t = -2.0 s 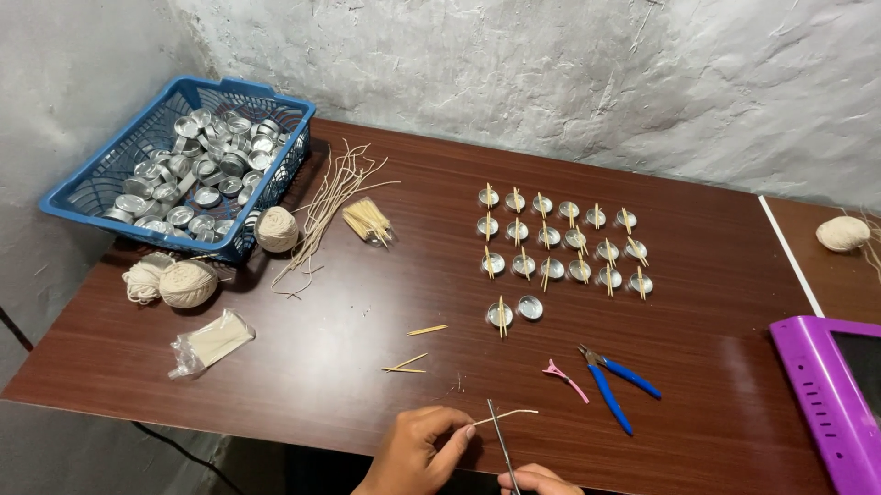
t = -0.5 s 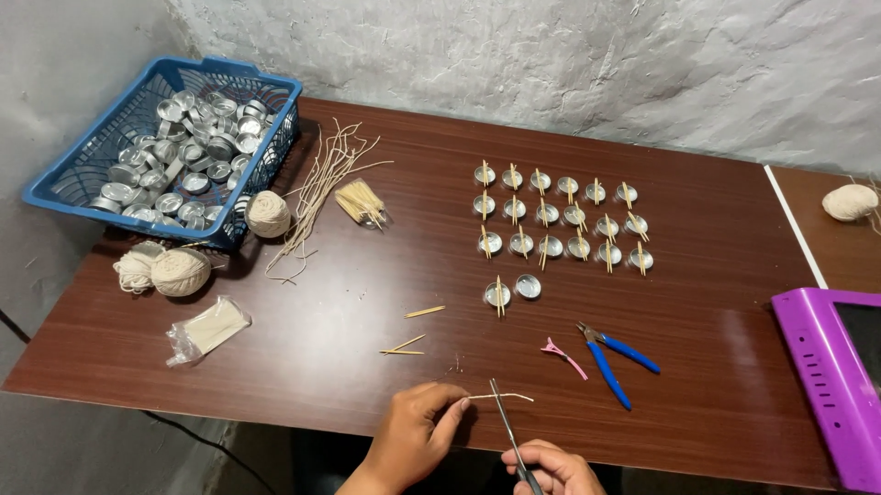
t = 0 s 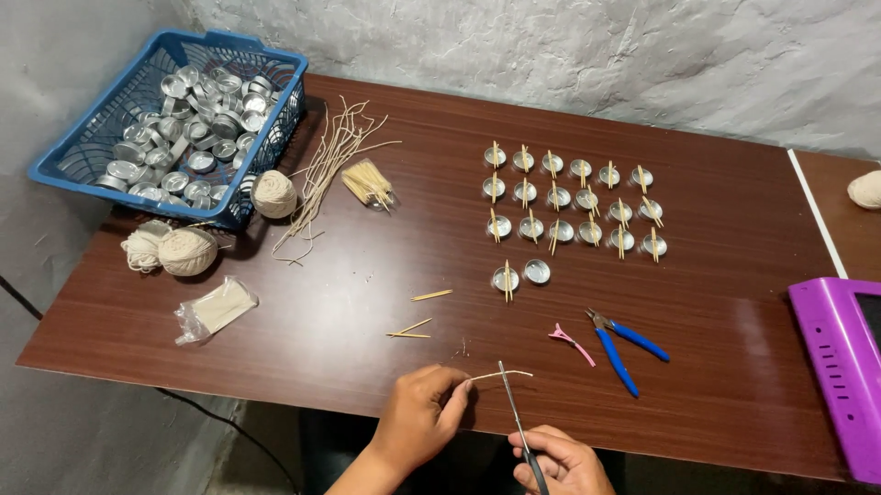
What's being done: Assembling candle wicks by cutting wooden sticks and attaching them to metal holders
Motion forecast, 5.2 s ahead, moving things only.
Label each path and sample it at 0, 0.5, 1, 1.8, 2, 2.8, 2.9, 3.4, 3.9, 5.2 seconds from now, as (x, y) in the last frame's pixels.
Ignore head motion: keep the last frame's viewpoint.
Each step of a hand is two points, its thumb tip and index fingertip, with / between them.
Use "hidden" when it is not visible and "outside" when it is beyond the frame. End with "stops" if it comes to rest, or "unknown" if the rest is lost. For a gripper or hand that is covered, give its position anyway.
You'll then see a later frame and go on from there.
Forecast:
black-handled scissors: (522, 435) (522, 437) (522, 435) (506, 451) (503, 451) (512, 436) (514, 436) (539, 434) (550, 416) (501, 444)
length of white wick string: (497, 373) (496, 375) (483, 372) (487, 378) (486, 381) (471, 379) (471, 377) (504, 453) (486, 406) (470, 379)
left hand: (468, 384)/(469, 393) (470, 384)/(471, 388) (466, 380)/(469, 383) (471, 387)/(472, 400) (467, 387)/(468, 402) (468, 383)/(465, 396) (466, 380)/(465, 395) (498, 460)/(497, 471) (467, 414)/(468, 421) (461, 384)/(459, 393)
right hand: (514, 469)/(508, 440) (511, 468)/(506, 442) (511, 466)/(506, 440) (493, 485)/(488, 451) (491, 488)/(486, 452) (496, 471)/(497, 443) (498, 472)/(498, 442) (501, 455)/(516, 442) (518, 451)/(529, 424) (482, 479)/(486, 458)

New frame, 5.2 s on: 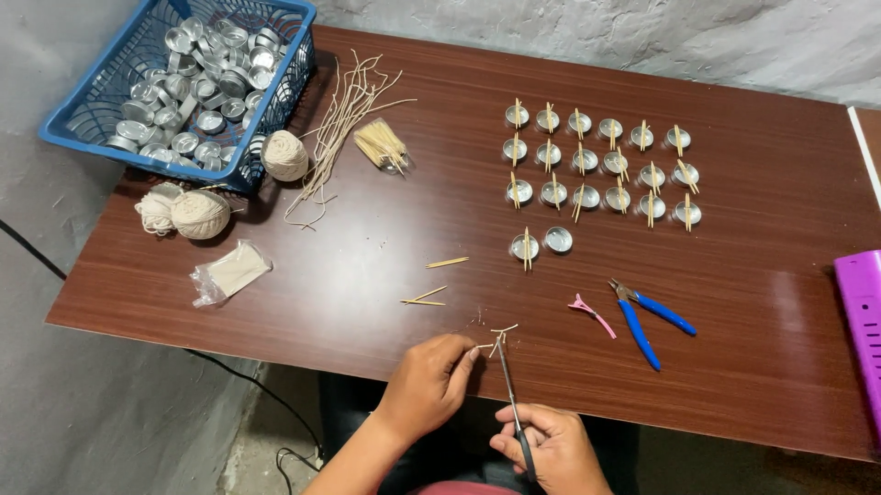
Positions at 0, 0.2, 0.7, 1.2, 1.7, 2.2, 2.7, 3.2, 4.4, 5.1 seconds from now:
black-handled scissors: (515, 410) (521, 408) (562, 396) (523, 424) (512, 426) (519, 408) (530, 404) (517, 427) (522, 413) (523, 429)
length of white wick string: (485, 346) (481, 345) (517, 410) (492, 358) (497, 363) (481, 351) (480, 348) (494, 365) (490, 356) (511, 375)
left hand: (475, 351)/(473, 360) (470, 350)/(474, 354) (507, 415)/(505, 419) (468, 366)/(472, 374) (473, 370)/(473, 378) (470, 357)/(470, 366) (466, 355)/(472, 358) (479, 373)/(472, 391) (481, 362)/(481, 367) (497, 379)/(495, 383)
right hand: (494, 442)/(499, 423) (499, 441)/(504, 419) (523, 413)/(535, 402) (498, 474)/(500, 436) (487, 463)/(492, 438) (495, 439)/(500, 426) (528, 436)/(504, 437) (490, 475)/(497, 443) (494, 444)/(504, 436) (496, 463)/(504, 449)

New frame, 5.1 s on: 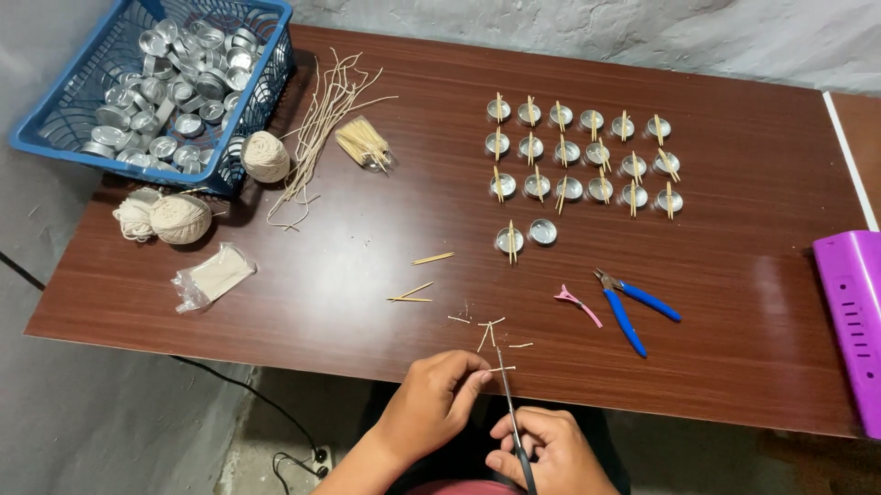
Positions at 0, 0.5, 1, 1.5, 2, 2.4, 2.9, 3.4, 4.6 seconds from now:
length of white wick string: (498, 368) (497, 362) (491, 359) (478, 355) (490, 360) (496, 362) (473, 349) (492, 365) (488, 360)
left hand: (484, 373)/(483, 378) (477, 367)/(476, 374) (473, 364)/(472, 371) (460, 360)/(468, 360) (469, 365)/(470, 366) (472, 367)/(472, 376) (460, 357)/(469, 353) (479, 374)/(480, 378) (470, 371)/(475, 355)
right hand: (488, 457)/(496, 442) (488, 448)/(495, 432) (481, 445)/(496, 441) (479, 461)/(487, 437) (483, 444)/(496, 436) (481, 444)/(490, 435) (491, 439)/(493, 428) (479, 449)/(495, 442) (479, 458)/(494, 439)

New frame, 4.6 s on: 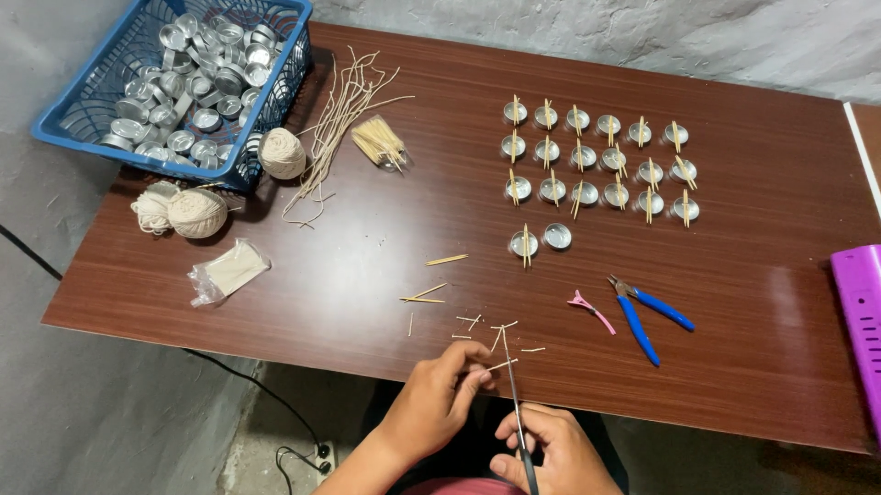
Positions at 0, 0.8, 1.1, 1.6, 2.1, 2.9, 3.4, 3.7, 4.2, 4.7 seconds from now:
black-handled scissors: (520, 425) (521, 421) (516, 429) (517, 431) (517, 428) (512, 424) (527, 413) (581, 403) (611, 387) (614, 388)
length of white wick string: (501, 364) (492, 359) (494, 362) (494, 360) (503, 373) (504, 371) (485, 369) (473, 368) (454, 366) hidden
left hand: (483, 375)/(488, 358) (479, 363)/(486, 356) (482, 367)/(483, 360) (474, 364)/(474, 367) (484, 374)/(483, 372) (490, 376)/(482, 370) (472, 352)/(470, 353) (436, 339)/(445, 326) (453, 377)/(470, 352) (455, 391)/(456, 381)
right hand: (489, 462)/(504, 443) (494, 453)/(503, 443) (488, 462)/(501, 449) (491, 459)/(501, 452) (489, 465)/(502, 456) (487, 455)/(501, 460) (501, 446)/(509, 440) (545, 434)/(550, 420) (573, 409)/(578, 393) (572, 412)/(580, 393)

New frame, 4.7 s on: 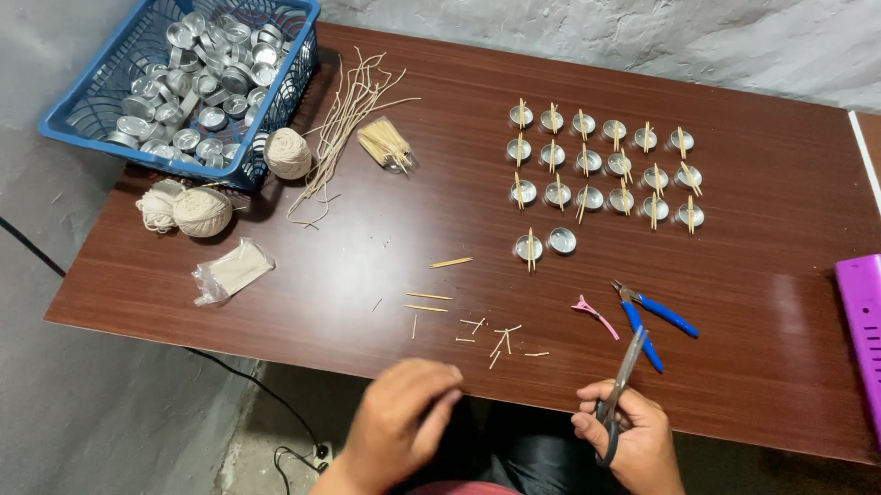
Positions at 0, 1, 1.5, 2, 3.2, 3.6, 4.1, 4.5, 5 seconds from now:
black-handled scissors: (617, 393) (764, 333) (761, 323) (752, 316) stops
thin wooden stick: (429, 296) (443, 307) (438, 310) (433, 304) (569, 336) (514, 376) (548, 356) (563, 337) (541, 381)
thin wooden stick: (427, 308) (427, 308) (427, 308) (427, 308) (427, 308) (427, 308) (427, 308) (456, 329) (476, 357)
left hand: (459, 394)/(460, 383) (435, 342)/(433, 303) (399, 324)/(414, 324) (404, 309)/(410, 314) (439, 324)/(441, 303) (495, 360)/(500, 357) (455, 331)/(455, 309) (413, 320)/(423, 325) (457, 341)/(475, 327)
right hand: (574, 416)/(582, 397) (734, 354)/(789, 361) (738, 353)/(779, 346) (738, 325)/(753, 316) (578, 329)/(568, 321) (512, 369)/(503, 352) (550, 351)/(545, 353) (567, 340)/(562, 340) (541, 362)/(537, 365)

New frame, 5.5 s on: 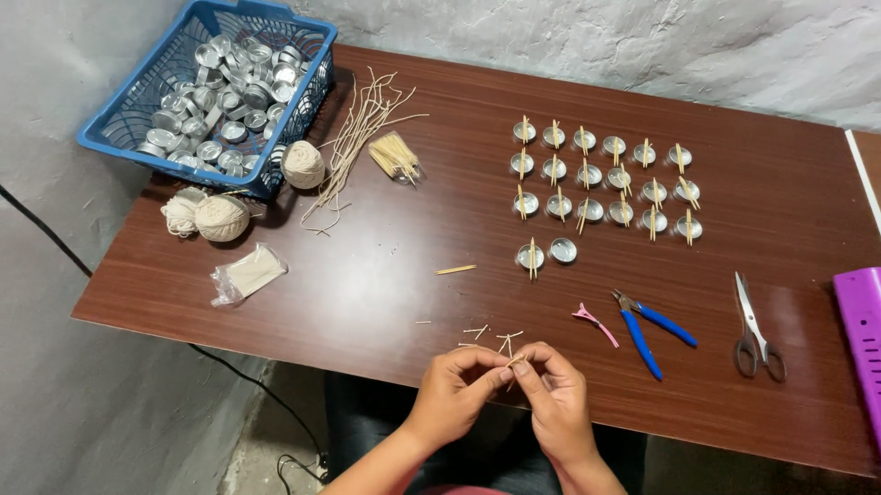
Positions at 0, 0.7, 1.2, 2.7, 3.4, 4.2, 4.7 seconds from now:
thin wooden stick: (515, 374) (513, 360) (511, 362) (516, 366) (519, 376) (515, 366) (449, 318)
thin wooden stick: (512, 363) (515, 358) (514, 358) (514, 364) (518, 374) (516, 364) (447, 317)
left hand: (511, 372)/(511, 367) (505, 370)/(509, 366) (509, 372)/(515, 365) (507, 373)/(508, 385) (508, 378)/(505, 399) (505, 372)/(505, 381) (444, 327)/(451, 333)
right hand: (518, 363)/(513, 365) (586, 347)/(586, 349) (520, 363)/(515, 355) (517, 365)/(513, 362) (515, 374)/(511, 377) (515, 369)/(509, 365) (537, 361)/(534, 343)

